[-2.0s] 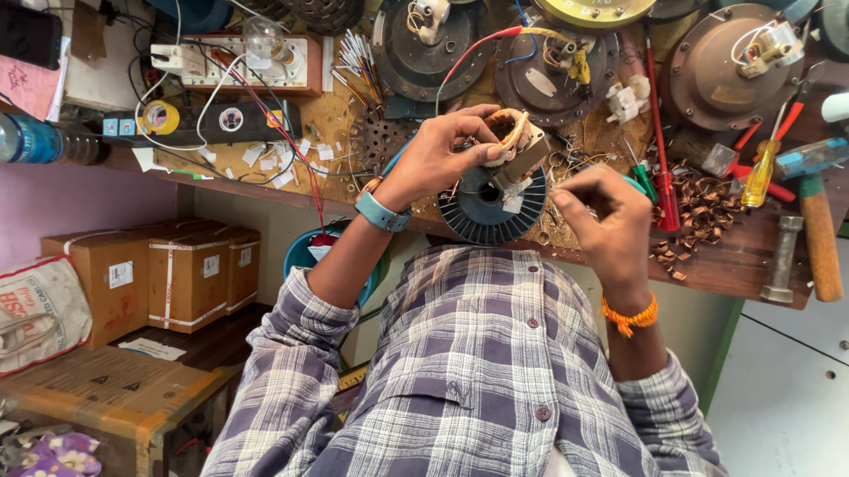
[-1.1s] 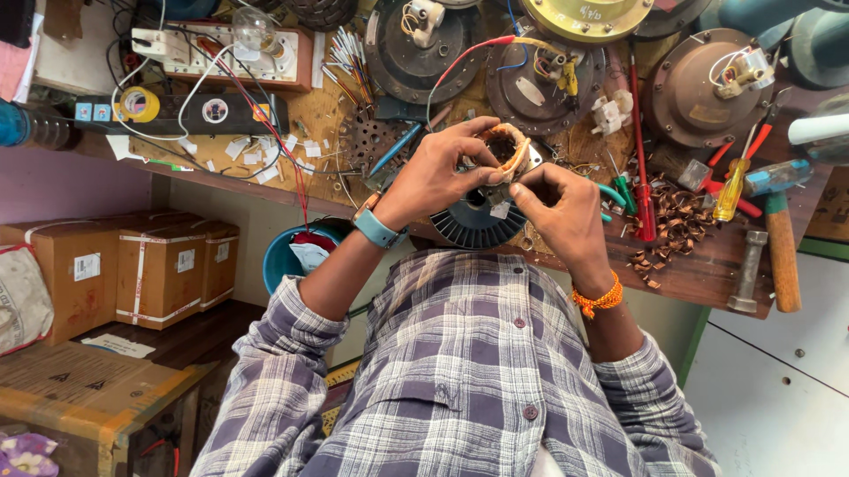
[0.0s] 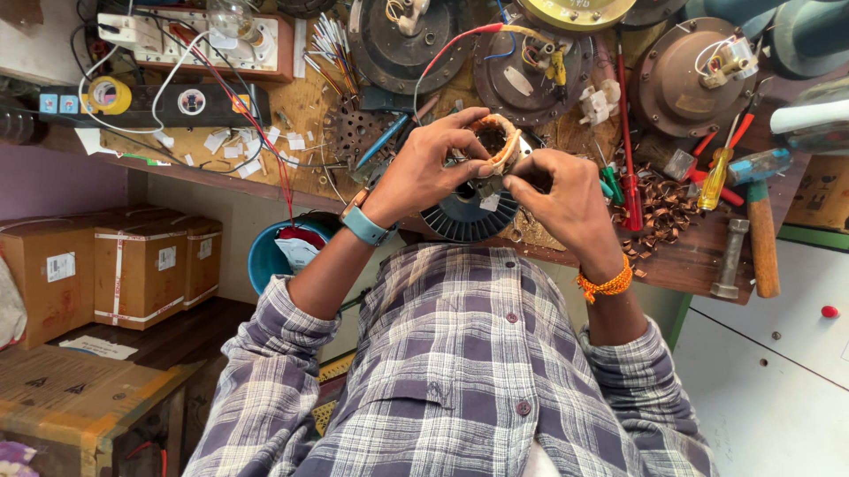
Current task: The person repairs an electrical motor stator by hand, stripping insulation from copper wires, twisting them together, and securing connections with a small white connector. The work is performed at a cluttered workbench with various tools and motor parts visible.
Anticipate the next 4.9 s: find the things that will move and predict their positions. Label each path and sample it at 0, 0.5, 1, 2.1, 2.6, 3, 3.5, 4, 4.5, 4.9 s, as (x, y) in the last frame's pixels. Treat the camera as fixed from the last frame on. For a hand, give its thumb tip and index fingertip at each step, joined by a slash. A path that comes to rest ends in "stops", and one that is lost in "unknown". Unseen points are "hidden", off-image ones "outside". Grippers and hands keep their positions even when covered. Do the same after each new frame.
copper-wound motor stator: (496, 144) (493, 146) (487, 144) (496, 142) (499, 144) (493, 134) stops
white binding thread: (508, 174) (506, 176) (504, 181) (530, 409) (609, 345) (548, 206) (506, 160) (493, 149) (501, 149) (506, 161)
left hand: (489, 171)/(484, 160) (487, 178)/(484, 165) (485, 188)/(496, 141) (489, 185)/(482, 168) (491, 186)/(483, 162) (488, 158)/(474, 145) (466, 140)/(461, 129) (472, 150)/(466, 137) (478, 152)/(470, 141) (483, 160)/(474, 146)
right hand: (510, 182)/(518, 177) (507, 177)/(516, 169) (503, 180)/(506, 177) outside outside (553, 180)/(557, 179) (512, 172)/(513, 159) (504, 158)/(503, 146) (506, 154)/(509, 149) (505, 162)/(516, 160)

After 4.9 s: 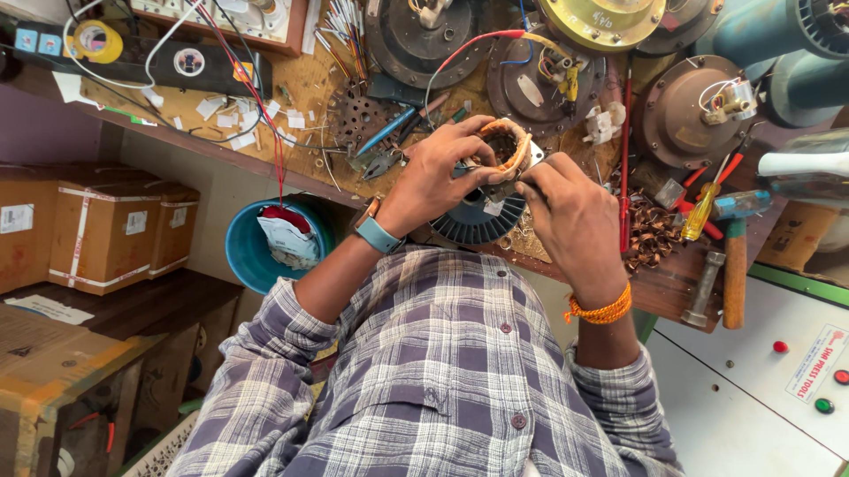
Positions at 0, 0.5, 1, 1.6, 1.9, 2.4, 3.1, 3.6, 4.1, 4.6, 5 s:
left hand: (492, 178)/(484, 162) (498, 183)/(490, 166) (499, 184)/(492, 167) (504, 182)/(492, 163) (504, 187)/(491, 166) (503, 189)/(502, 156) (495, 182)/(476, 172) (496, 191)/(481, 169) (478, 164)/(485, 145) (492, 174)/(493, 166) (499, 182)/(496, 163)

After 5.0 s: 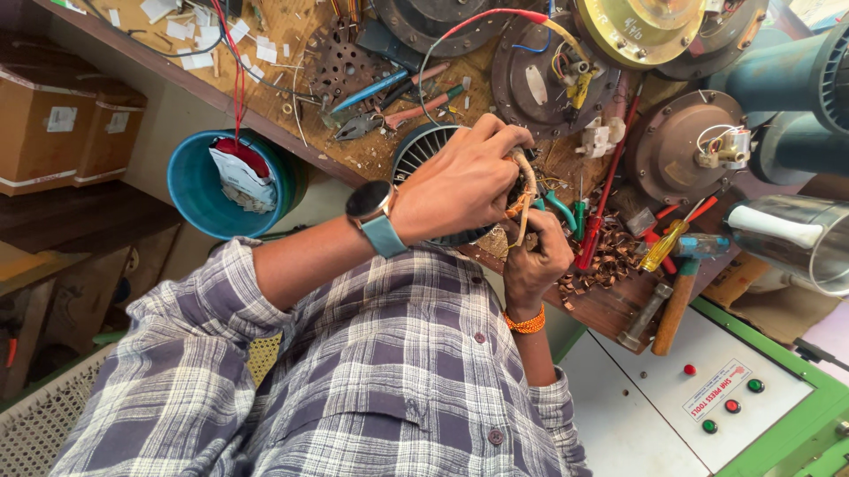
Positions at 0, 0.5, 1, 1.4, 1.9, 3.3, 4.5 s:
copper-wound motor stator: (509, 183) (509, 184) (509, 184) (512, 188) (507, 176) (506, 162) (467, 156)
left hand: (503, 209)/(505, 188) (497, 205)/(494, 196) (500, 205)/(500, 197) (501, 200)/(496, 182) (473, 199)/(475, 180) (488, 247)/(481, 237) (457, 212)/(449, 206)
right hand: (502, 216)/(519, 213) (501, 216)/(519, 214) (501, 218)/(519, 215) (503, 220)/(518, 215) (532, 227)/(538, 215) (527, 223)/(530, 202) (516, 205)/(517, 187)

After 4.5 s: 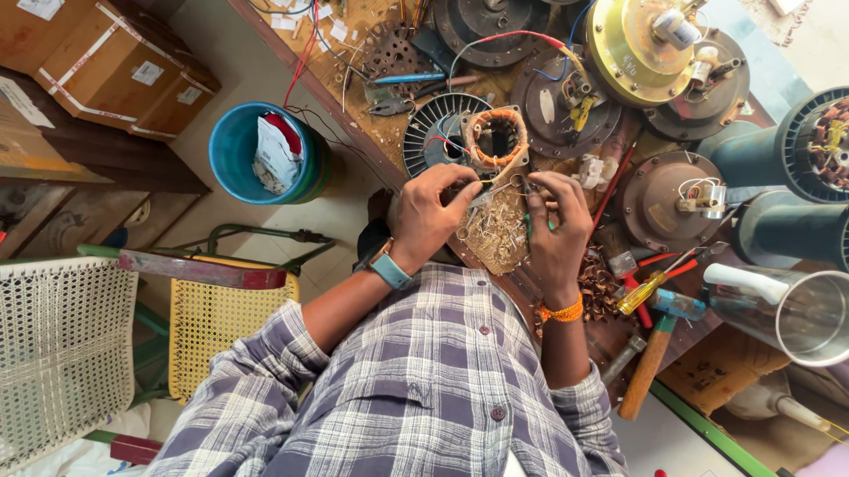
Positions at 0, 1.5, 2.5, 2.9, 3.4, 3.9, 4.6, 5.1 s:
copper-wound motor stator: (496, 138) (501, 148) (516, 150) (512, 149) (509, 147) (513, 152) (510, 154) (509, 158)
left hand: (478, 183)/(472, 178) (493, 185)/(492, 165) (491, 185)/(487, 176) (495, 190)/(492, 179) (485, 185)/(482, 180) (498, 197)/(497, 188) (495, 197)/(508, 173) (493, 189)/(498, 176)
right hand: (529, 193)/(533, 177) (492, 199)/(506, 192) (491, 198)/(496, 192) (489, 199)/(493, 191) (511, 189)/(507, 185) (513, 187)/(504, 183) (506, 190)/(499, 189) (502, 194)/(496, 193)

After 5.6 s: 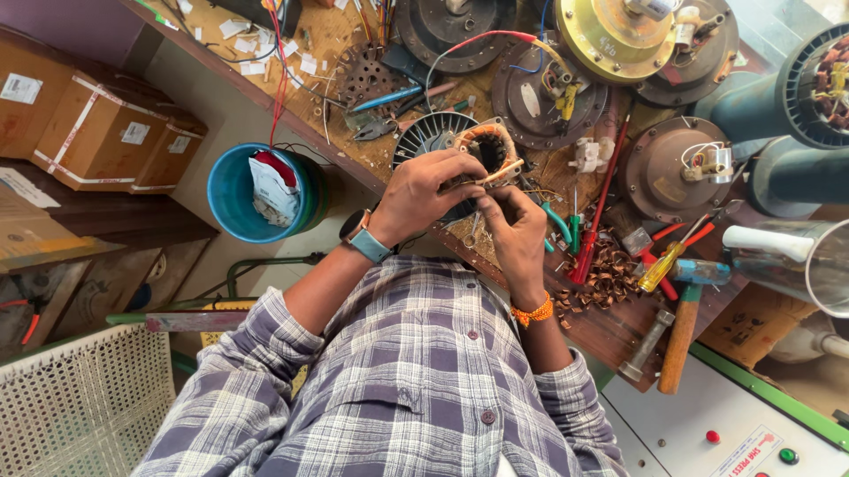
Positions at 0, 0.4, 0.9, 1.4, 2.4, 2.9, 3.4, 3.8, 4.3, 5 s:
left hand: (479, 192)/(478, 173) (483, 187)/(479, 171) (486, 195)/(485, 185) (486, 190)/(485, 167) (473, 193)/(472, 171) (477, 194)/(470, 185) (479, 199)/(471, 196) (479, 203)/(475, 195) (478, 197)/(454, 207) (476, 204)/(471, 165)
right hand: (481, 198)/(480, 198) (503, 196)/(502, 196) (515, 165)/(511, 177) stops

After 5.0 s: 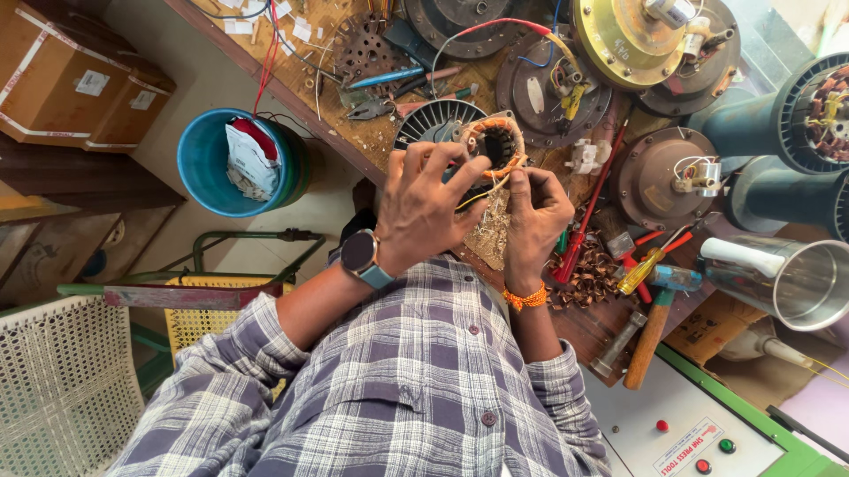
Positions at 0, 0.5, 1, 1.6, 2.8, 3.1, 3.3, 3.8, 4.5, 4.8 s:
copper-wound motor stator: (494, 147) (494, 146) (496, 147) (498, 150) (503, 159) (503, 159) (504, 156) (502, 156) (503, 158) (501, 164)
white binding thread: hidden hidden hidden (486, 198) (480, 220) (470, 226) (473, 225) (505, 236) (475, 245) (496, 237)
left hand: (481, 205)/(482, 164) (485, 185)/(484, 164) (486, 181)/(490, 164) (491, 188)/(492, 172) (490, 193)/(493, 180) (489, 191)/(493, 178) (491, 189)/(500, 174) (485, 192)/(496, 175) (487, 191)/(495, 175) (485, 196)/(493, 181)
right hand: (518, 169)/(513, 175) (516, 169)/(512, 177) (519, 173)/(514, 180) (491, 199)/(503, 189) (472, 247)/(478, 245) (460, 257)/(464, 253) (465, 263)/(469, 261) (516, 262)/(513, 257) (480, 309)/(477, 300) (514, 256)/(511, 243)

